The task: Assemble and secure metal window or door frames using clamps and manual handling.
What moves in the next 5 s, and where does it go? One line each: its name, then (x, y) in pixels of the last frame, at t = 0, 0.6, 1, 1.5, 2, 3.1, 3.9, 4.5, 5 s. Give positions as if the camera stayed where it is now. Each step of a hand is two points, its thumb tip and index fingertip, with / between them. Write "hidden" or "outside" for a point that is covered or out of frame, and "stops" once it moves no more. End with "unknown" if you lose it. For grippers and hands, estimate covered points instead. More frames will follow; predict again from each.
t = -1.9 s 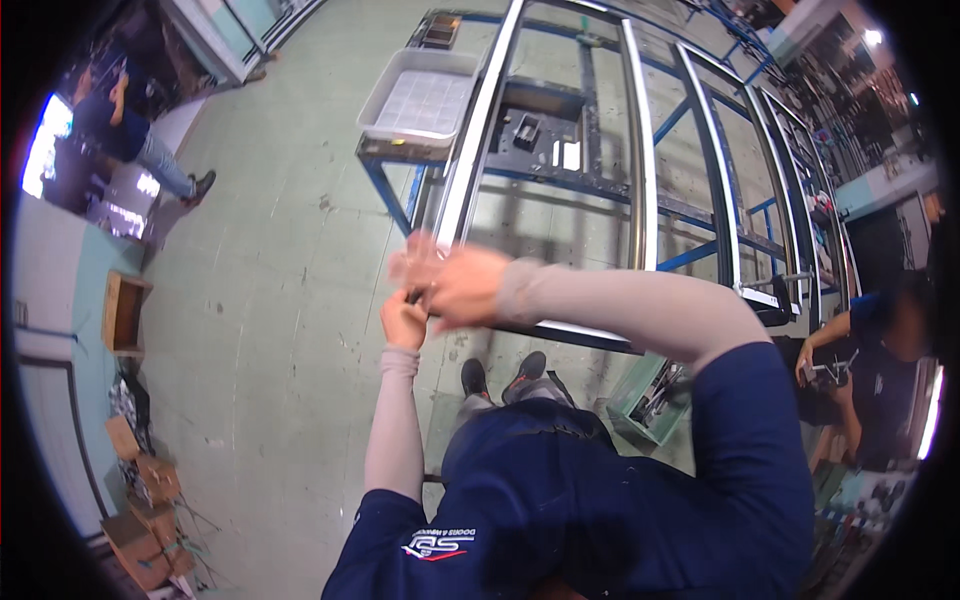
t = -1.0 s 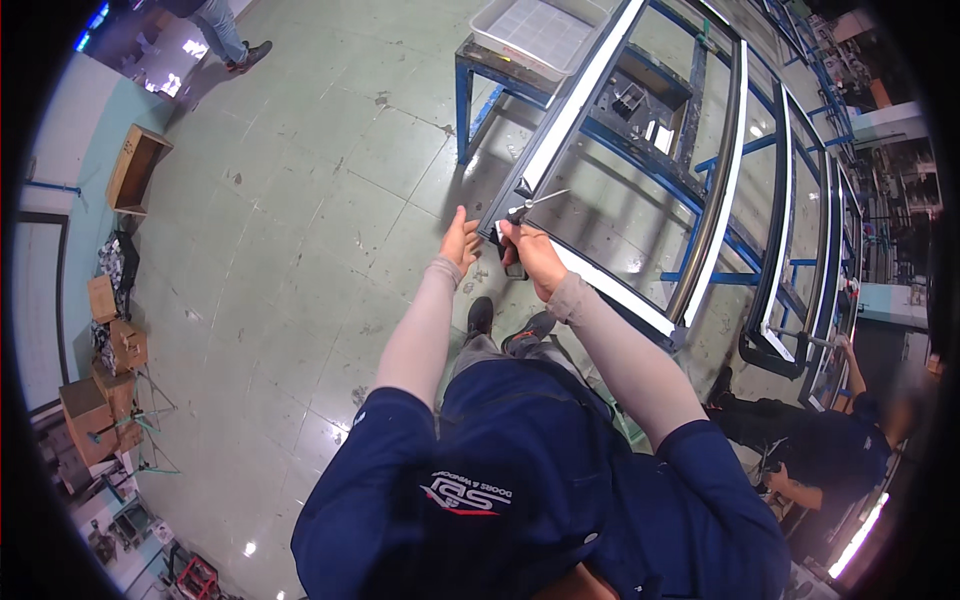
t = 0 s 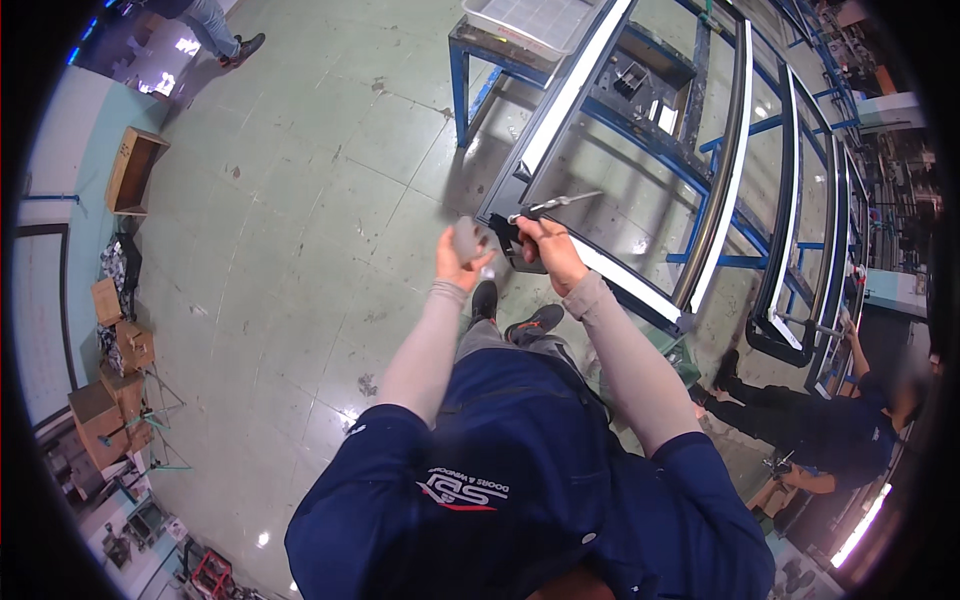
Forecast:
black C-clamp: (525, 232) (603, 339) (601, 399) (600, 405) (587, 392) (595, 406) (582, 425) (622, 429) (656, 423)
grey square pad: (466, 240) (482, 255) (464, 259) (443, 265) (430, 209) (419, 223) (425, 222) (499, 301) (566, 374)
left hand: (448, 226)/(464, 223) (496, 257)/(494, 206) (493, 258)/(506, 204) (480, 226)/(471, 237) (486, 188)/(483, 199) (465, 192)/(464, 203) (477, 192)/(471, 202) (463, 262)/(462, 257) (601, 353)/(593, 361)
right hand: (522, 221)/(524, 241) (592, 345)/(594, 357) (599, 394)/(597, 404) (595, 403)/(592, 415) (580, 390)/(577, 398) (586, 403)/(577, 413) (573, 422)/(565, 432) (621, 426)/(612, 431) (665, 427)/(661, 419)

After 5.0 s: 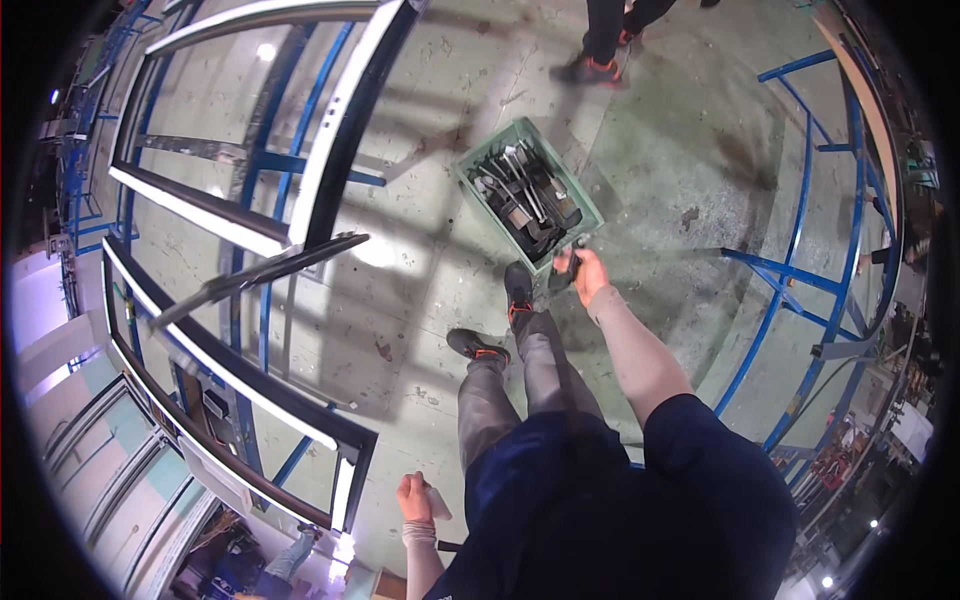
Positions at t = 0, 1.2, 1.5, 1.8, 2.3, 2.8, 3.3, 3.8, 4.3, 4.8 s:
grey square pad: (437, 502) (558, 234) hidden hidden hidden hidden hidden hidden hidden hidden
black C-clamp: (262, 274) (262, 274) (262, 274) (262, 274) (255, 278) (248, 283) (276, 267) (299, 255) (292, 265) (371, 251)
left hand: (416, 475)/(424, 484) (499, 348)/(487, 341) (450, 341)/(436, 336) (341, 267)/(315, 261) (302, 234)/(308, 221) (312, 227)/(309, 237) (334, 228)/(337, 221) (332, 219)/(324, 218) (327, 261)/(344, 241) (331, 260)/(342, 243)
right hand: (575, 251)/(563, 253) (563, 296)/(566, 294) (567, 321)/(576, 322) (404, 205)/(396, 187) (200, 337)/(191, 281) (172, 301)/(138, 257) (227, 401)/(227, 346) (277, 275)/(302, 247) (267, 271)/(281, 269) (355, 262)/(372, 261)

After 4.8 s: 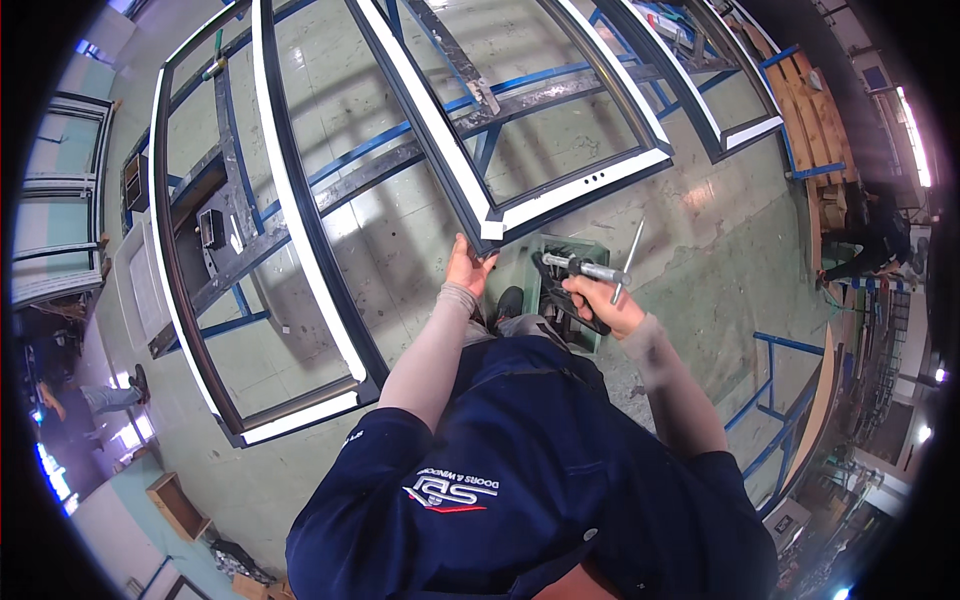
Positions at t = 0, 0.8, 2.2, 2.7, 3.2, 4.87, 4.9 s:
black C-clamp: (578, 288) (585, 311) (595, 355) (620, 392) (616, 382) (603, 378) (601, 376)
grey square pad: hidden (554, 300) (600, 329) (601, 374) (595, 363) (588, 362) (587, 360)
left hand: (458, 235)/(475, 232) (477, 234)/(467, 243) (493, 220)/(473, 224) (480, 223)/(481, 227) (470, 212)/(475, 216) (480, 229)/(466, 228) (477, 231)/(463, 232)
right hand: (565, 285)/(574, 294) (557, 308)/(565, 306) (598, 333)/(605, 337) (596, 379)/(598, 390) (593, 369)/(594, 380) (581, 375)/(582, 369) (583, 370)/(584, 365)

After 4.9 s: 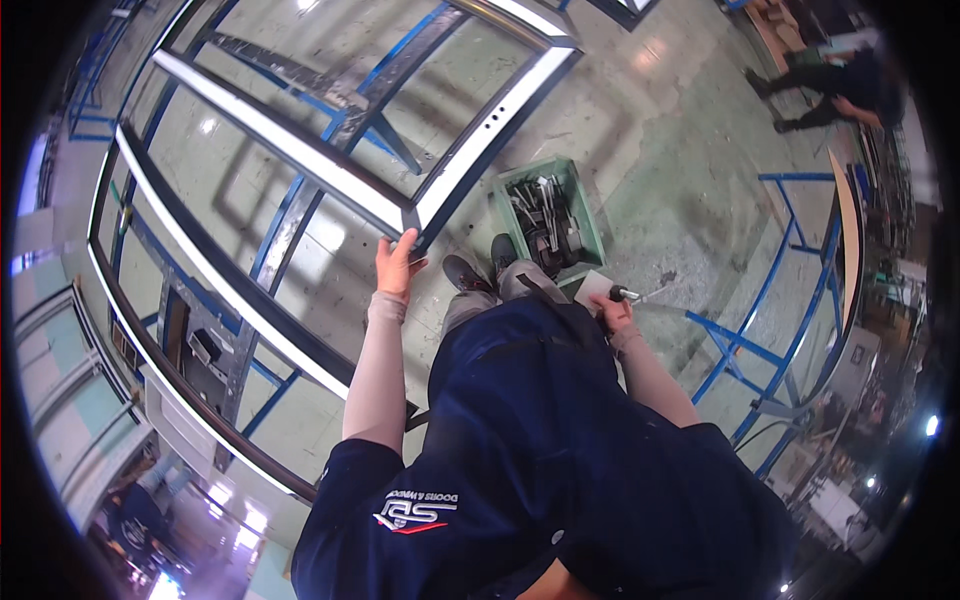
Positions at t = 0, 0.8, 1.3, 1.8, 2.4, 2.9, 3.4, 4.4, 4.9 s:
black C-clamp: (617, 297) (584, 268) (591, 250) hidden hidden hidden hidden hidden hidden
grey square pad: (594, 289) (573, 253) hidden hidden hidden hidden hidden hidden hidden
left hand: (415, 227)/(407, 230) (372, 262)/(389, 253) (376, 260)/(398, 252) (356, 269)/(387, 264) (454, 268)/(451, 273) (472, 361)/(468, 351) (519, 404)/(524, 398) (449, 505)/(451, 494) (317, 579)/(314, 575)
right hand: (593, 301)/(593, 295) (568, 253)/(577, 258) (574, 250)/(578, 259) (532, 306)/(535, 304) (573, 312)/(574, 317) (565, 273)/(571, 270) (588, 305)/(594, 304) (430, 464)/(424, 449) (401, 577)/(402, 577)

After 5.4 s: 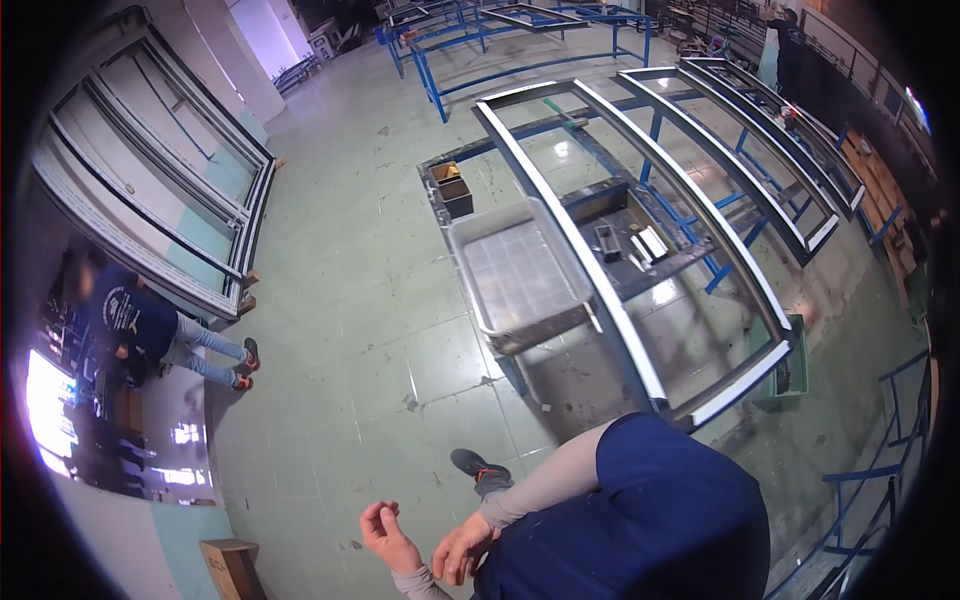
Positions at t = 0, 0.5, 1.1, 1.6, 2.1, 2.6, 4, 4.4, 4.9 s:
left hand: (385, 512)/(385, 507) (319, 327)/(324, 331) (330, 286)/(331, 291) (320, 174)/(319, 177) (331, 197)/(330, 198) (337, 130)/(336, 132) (394, 53)/(394, 55) (417, 57)/(416, 60) (472, 11)/(474, 14)
right hand: (450, 571)/(443, 576) (371, 325)/(373, 328) (328, 189)/(331, 193) (419, 212)/(427, 220) (383, 126)/(387, 128) (389, 115)/(396, 119) (424, 42)/(425, 44) (452, 32)/(453, 34) (466, 49)/(464, 52)

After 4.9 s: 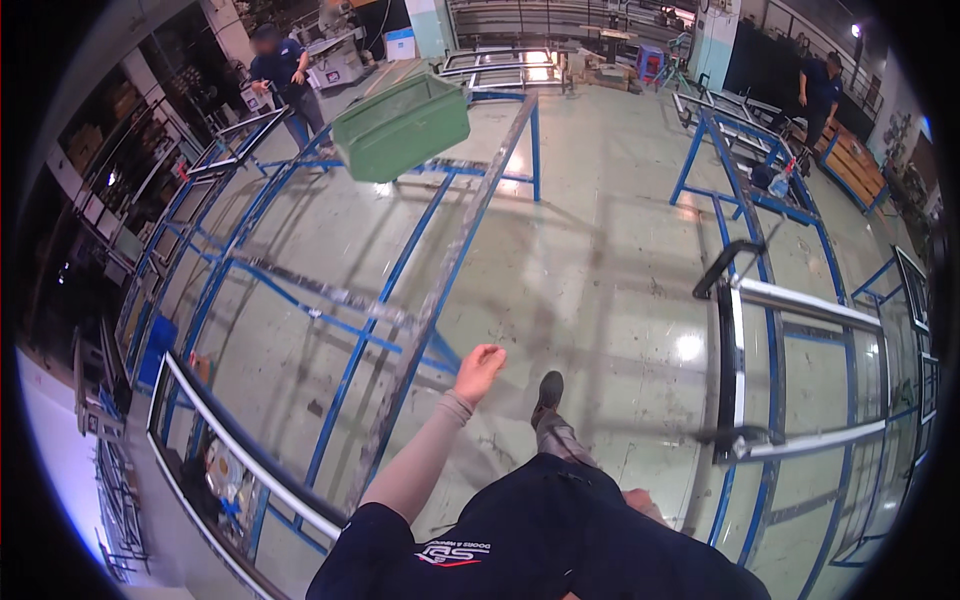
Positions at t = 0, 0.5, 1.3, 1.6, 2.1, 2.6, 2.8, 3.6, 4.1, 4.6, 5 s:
green plastic bin: (401, 127) (401, 127) (407, 119) (453, 97) (611, 130) (643, 243) (639, 249) (648, 249) stops
black C-clamp: (735, 441) (735, 441) (735, 441) (735, 441) (735, 441) (735, 441) (735, 441) (735, 441) (736, 357) (729, 293) (739, 305)
left hand: (501, 355)/(501, 353) (470, 195)/(468, 203) (374, 153)/(380, 157) (395, 129)/(402, 133) (548, 141)/(548, 144) (612, 231)/(609, 228) (612, 235)/(606, 233) (675, 217)/(679, 230) (750, 275)/(756, 281) (735, 289)/(738, 286) (740, 289)/(742, 289)
right hand: (618, 494)/(621, 502) (609, 253)/(612, 256) (454, 110)/(457, 112) (501, 104)/(498, 105) (646, 172)/(652, 175) (643, 288)/(643, 293) (633, 293)/(633, 302) (680, 300)/(674, 304) (775, 223)/(784, 243) (768, 238)/(784, 241) (806, 247)/(795, 270)

